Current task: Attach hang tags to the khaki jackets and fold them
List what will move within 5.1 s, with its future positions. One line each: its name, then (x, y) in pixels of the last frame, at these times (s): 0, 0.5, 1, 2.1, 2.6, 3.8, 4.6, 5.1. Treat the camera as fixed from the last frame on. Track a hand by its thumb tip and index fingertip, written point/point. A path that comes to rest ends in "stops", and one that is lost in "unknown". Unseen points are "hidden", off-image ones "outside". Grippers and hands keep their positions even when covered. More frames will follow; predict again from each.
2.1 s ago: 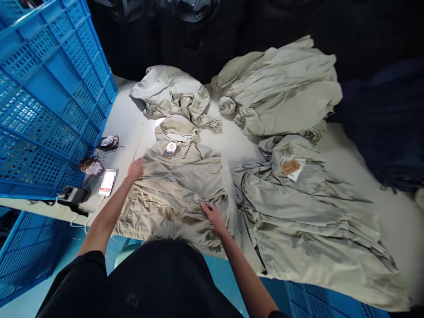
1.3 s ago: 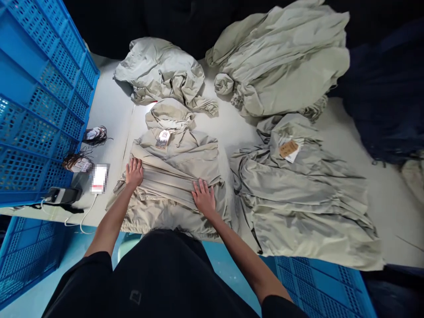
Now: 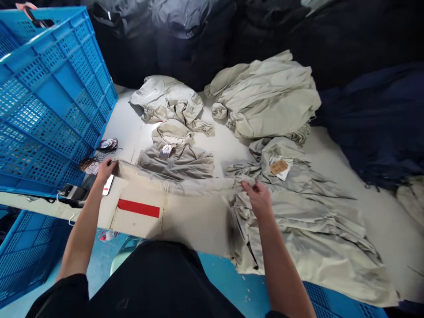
khaki hooded jacket: (176, 177) (175, 162) (173, 169) (303, 179) (321, 210) outside (360, 231) (300, 228)
right hand: (242, 184)/(247, 190) (216, 166)/(223, 168) (205, 177)/(205, 176) (363, 194)/(367, 194) (393, 241)/(393, 237) outside outside outside

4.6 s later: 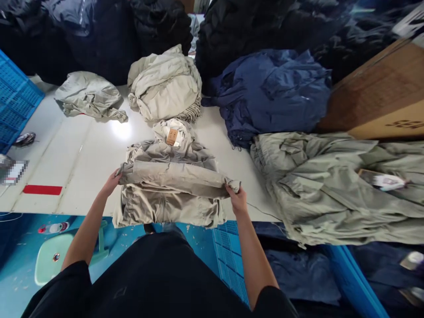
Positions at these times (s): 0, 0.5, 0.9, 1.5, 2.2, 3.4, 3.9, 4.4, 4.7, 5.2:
khaki hooded jacket: (174, 170) (170, 180) (171, 181) (169, 182) (172, 181) (173, 177) (174, 181) (173, 174) (175, 169) (173, 169)
right hand: (227, 186)/(228, 183) (226, 225)/(224, 221) (199, 180)/(201, 175) (196, 173)/(195, 172) (207, 150)/(211, 149) (199, 142)/(202, 135) (206, 151)/(210, 151) (189, 143)/(189, 138) (209, 166)/(201, 168) (186, 172)/(186, 165)

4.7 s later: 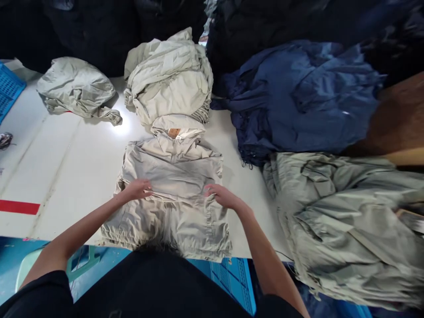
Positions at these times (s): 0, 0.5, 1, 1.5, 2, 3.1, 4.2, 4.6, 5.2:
khaki hooded jacket: (172, 185) (171, 182) (171, 181) (172, 184) (181, 179) stops
left hand: (152, 190)/(153, 187) (135, 177)/(134, 167) (115, 210)/(111, 201) (108, 226)/(110, 215) (88, 250)/(86, 237) outside outside (27, 186)/(33, 178) (46, 161)/(46, 153)
right hand: (213, 192)/(204, 193) (185, 194)/(186, 184) (219, 230)/(226, 222) (174, 236)/(176, 224) (123, 245)/(121, 230) (16, 277)/(19, 265) (19, 220)/(28, 220) (35, 188)/(43, 188) (70, 119)/(76, 117)

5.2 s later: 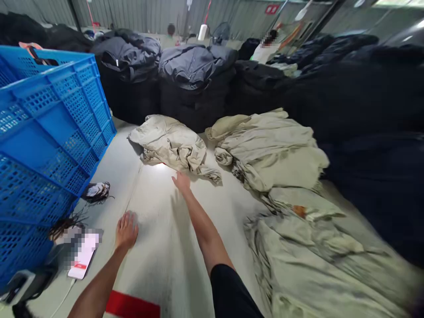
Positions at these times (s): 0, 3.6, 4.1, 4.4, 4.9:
khaki hooded jacket: (174, 144) (174, 228) (158, 259) (161, 265) (161, 273)
right hand: (173, 177)/(176, 174) (185, 226)/(190, 214) (183, 285)/(184, 273) unknown

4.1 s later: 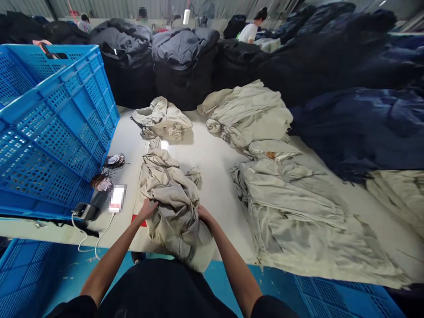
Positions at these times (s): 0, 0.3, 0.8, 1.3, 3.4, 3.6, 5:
khaki hooded jacket: (172, 205) (175, 208) (180, 214) (179, 209) (198, 201) (201, 200) (184, 198)

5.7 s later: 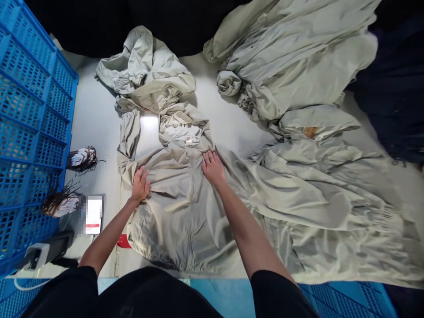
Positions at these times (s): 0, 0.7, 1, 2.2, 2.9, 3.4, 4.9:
khaki hooded jacket: (182, 203) (187, 207) (181, 196) (182, 213) (186, 248) (187, 231) (186, 233)
left hand: (148, 181)/(149, 171) (132, 229)/(134, 232) (129, 237)/(129, 238) unknown
right hand: (204, 163)/(204, 154) (149, 167)/(148, 158) (150, 150)/(150, 143) (223, 253)/(239, 241) (257, 287)/(253, 268) (220, 244)/(219, 228) (198, 191)/(201, 183)

